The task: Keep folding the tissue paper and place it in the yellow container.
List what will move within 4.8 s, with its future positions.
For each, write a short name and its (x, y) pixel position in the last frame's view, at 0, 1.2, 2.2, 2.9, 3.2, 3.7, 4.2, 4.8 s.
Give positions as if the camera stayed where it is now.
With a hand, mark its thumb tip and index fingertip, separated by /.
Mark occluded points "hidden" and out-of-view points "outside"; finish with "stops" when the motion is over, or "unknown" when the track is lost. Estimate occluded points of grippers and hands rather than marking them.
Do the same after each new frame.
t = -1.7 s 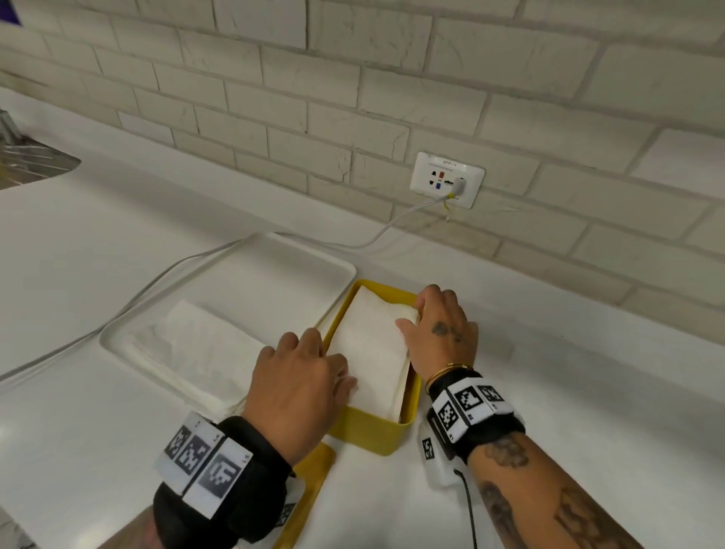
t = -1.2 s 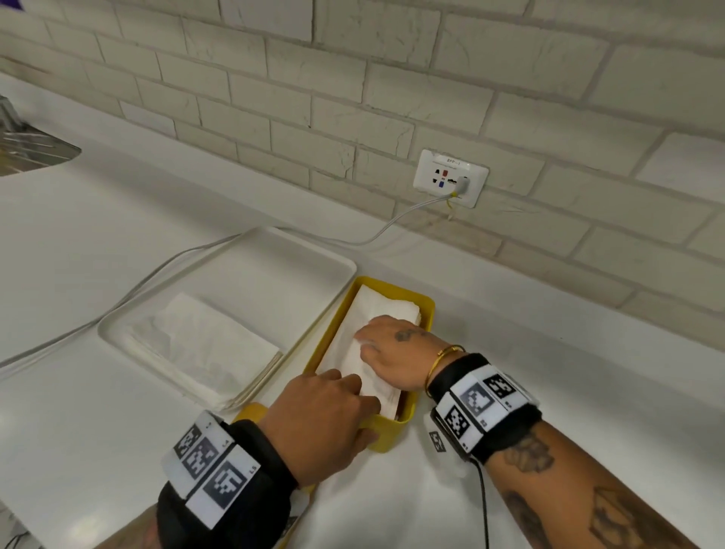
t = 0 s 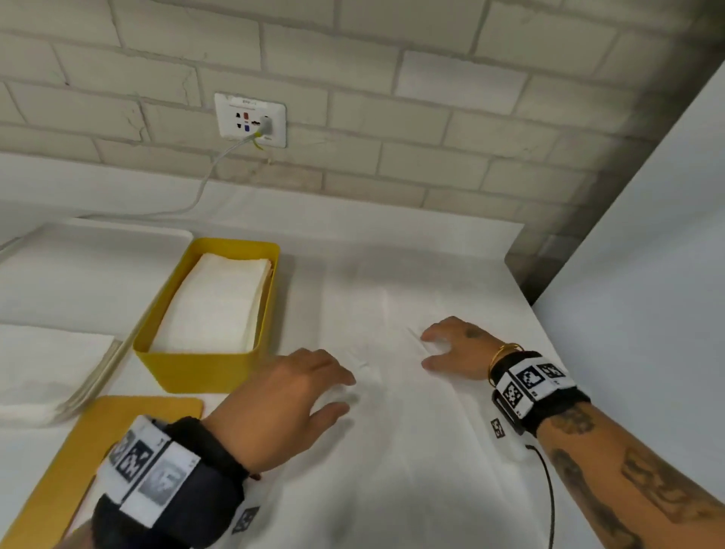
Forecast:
stack of folded white tissues: (391, 391) (433, 435) (325, 383) (315, 389) (311, 387) (304, 387) (326, 384) (352, 384)
white tissue sheet: hidden hidden (448, 428) (470, 416) (447, 435) (401, 432) (408, 355) hidden
left hand: (353, 405)/(359, 385) (386, 376)/(378, 330) (315, 355)/(329, 351) (304, 355)/(315, 346) (302, 354)/(313, 346) (296, 369)/(305, 338) (303, 346)/(328, 340) (304, 339)/(351, 342)
right hand: (421, 361)/(421, 337) (445, 362)/(441, 348) (442, 397)/(468, 380) (450, 399)/(471, 389) (407, 428)/(415, 398) (402, 413)/(425, 402) (442, 308)/(435, 298) (383, 357)/(376, 353)

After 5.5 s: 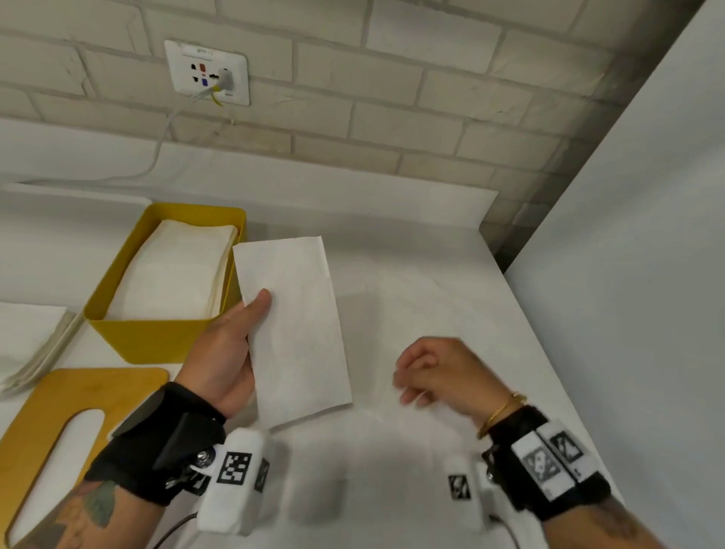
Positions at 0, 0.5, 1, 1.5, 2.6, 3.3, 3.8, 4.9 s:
stack of folded white tissues: (294, 331) (291, 346) (285, 354) (290, 355) (299, 352) (357, 301) (371, 357) (325, 334)
white tissue sheet: hidden (418, 359) (406, 363) (429, 339) (455, 371) (420, 360) (379, 340) hidden
left hand: (268, 291)/(289, 285) (266, 309)/(287, 302) (259, 316)/(279, 308) (263, 318)/(281, 308) (273, 314)/(291, 306) (343, 286)/(362, 282) (347, 272)/(386, 277) (316, 284)/(334, 283)
right hand: (399, 381)/(401, 371) (416, 305)/(425, 294) (403, 326)/(409, 316) (465, 316)/(476, 316) (521, 333)/(499, 336) (439, 290)/(426, 269) (366, 258)/(360, 256) (351, 395)/(344, 384)

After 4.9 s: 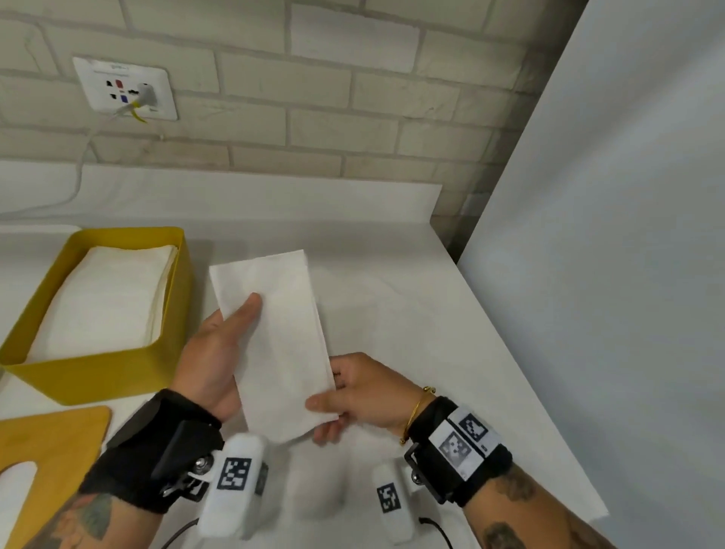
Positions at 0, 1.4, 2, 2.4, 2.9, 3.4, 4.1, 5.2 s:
stack of folded white tissues: (275, 345) (264, 361) (249, 367) (249, 372) (245, 375) (248, 371) (254, 393) (263, 343)
white tissue sheet: hidden (421, 239) (424, 345) (420, 373) (366, 353) (367, 352) (291, 345) hidden
left hand: (259, 296)/(278, 292) (236, 313)/(253, 305) (224, 322)/(239, 313) (226, 327)/(243, 318) (219, 328)/(235, 318) (222, 325)/(237, 317) (245, 305)/(275, 304) (229, 299)/(252, 295)
right hand: (309, 403)/(302, 393) (429, 200)/(428, 173) (435, 311)/(431, 306) (421, 346)/(436, 339) (398, 314)/(411, 325) (376, 334)/(401, 324) (301, 302)/(308, 284) (399, 297)/(408, 296)

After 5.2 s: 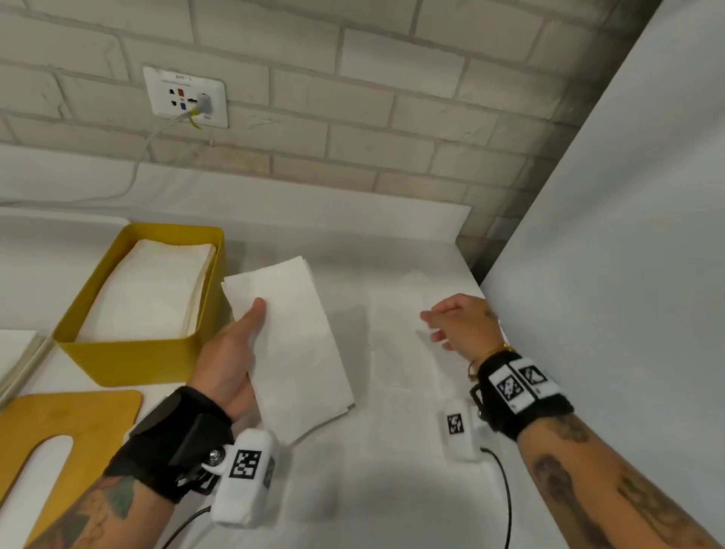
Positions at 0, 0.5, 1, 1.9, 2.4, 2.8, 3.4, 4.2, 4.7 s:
stack of folded white tissues: (290, 346) (282, 355) (287, 357) (279, 363) (279, 366) (278, 364) (313, 358) (309, 371) (297, 347)
white tissue sheet: (408, 334) (408, 334) (433, 335) (389, 336) (369, 389) (357, 363) (314, 355) hidden hidden
left hand: (263, 301)/(284, 299) (255, 309)/(273, 304) (264, 309)/(279, 303) (254, 319)/(272, 314) (252, 321)/(269, 318) (249, 318)/(267, 314) (278, 309)/(304, 317) (294, 327)/(312, 328) (281, 309)/(297, 307)
right hand: (423, 314)/(432, 314) (457, 336)/(503, 326) (473, 316)/(485, 314) (399, 316)/(403, 312) (349, 356)/(360, 345) (359, 350)/(367, 354) (343, 330)/(353, 334) (327, 339)/(327, 348) (356, 415)/(359, 405)

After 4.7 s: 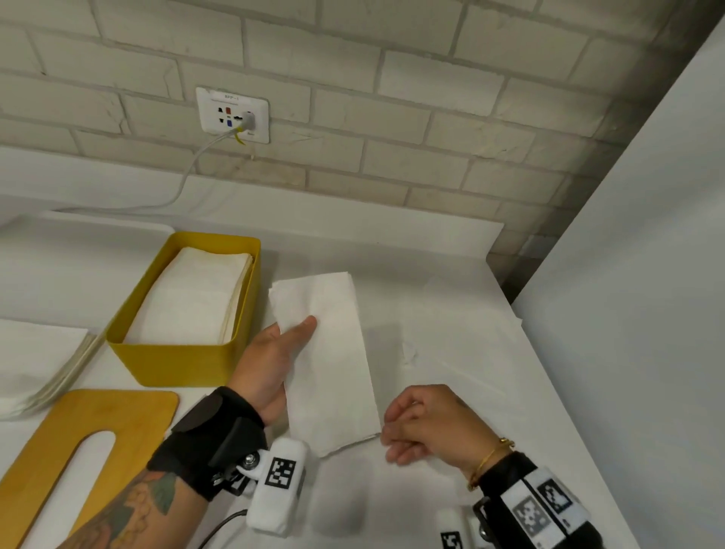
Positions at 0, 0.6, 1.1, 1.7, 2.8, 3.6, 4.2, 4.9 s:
stack of folded white tissues: (327, 360) (321, 373) (317, 373) (314, 383) (304, 395) (318, 392) (322, 390) (324, 355)
white tissue sheet: (442, 368) (442, 368) (490, 414) (420, 399) (388, 402) (366, 414) (380, 409) (343, 362)
left hand: (313, 321)/(329, 320) (309, 331)/(323, 327) (305, 331)/(318, 325) (303, 341)/(315, 334) (292, 353)/(300, 345) (276, 330)/(328, 337) (335, 382)/(341, 351) (307, 335)/(316, 305)
right hand: (384, 432)/(386, 422) (479, 383)/(479, 370) (487, 365)/(479, 337) (408, 341)/(419, 318) (416, 342)/(416, 350) (401, 370)/(414, 383) (462, 332)/(456, 328) (413, 331)/(388, 336)

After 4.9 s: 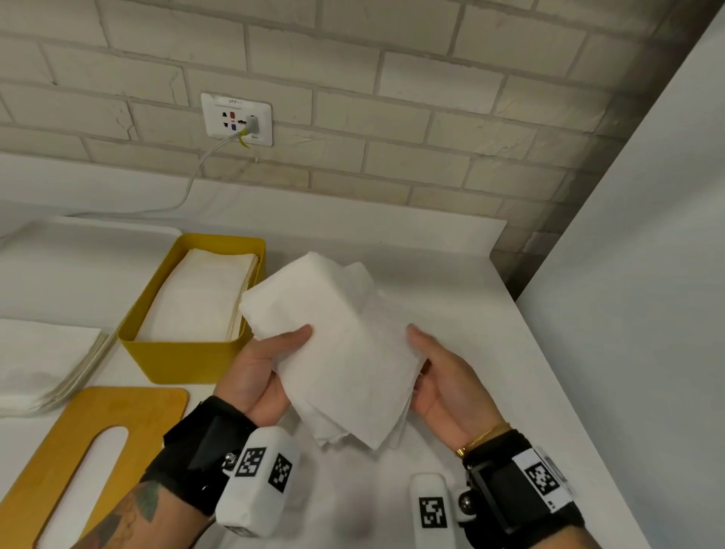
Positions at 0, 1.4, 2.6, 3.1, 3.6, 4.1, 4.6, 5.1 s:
stack of folded white tissues: (328, 351) (356, 395) (357, 380) (358, 358) (363, 312) (354, 315) (213, 270) (207, 290)
white tissue sheet: (346, 351) (362, 389) hidden hidden hidden hidden hidden hidden
left hand: (312, 330)/(320, 302) (321, 325)/(361, 334) (347, 337)/(360, 338) (351, 313)/(350, 310) (350, 343)/(338, 304) (321, 360)/(319, 300) (165, 304)/(141, 260) (146, 323)/(161, 322)
right hand: (415, 326)/(391, 332) (382, 334)/(381, 345) (363, 346)/(395, 298) (375, 346)/(369, 331) (370, 331)/(371, 311) (368, 315)/(362, 300) (249, 227)/(256, 233) (239, 248)/(247, 233)

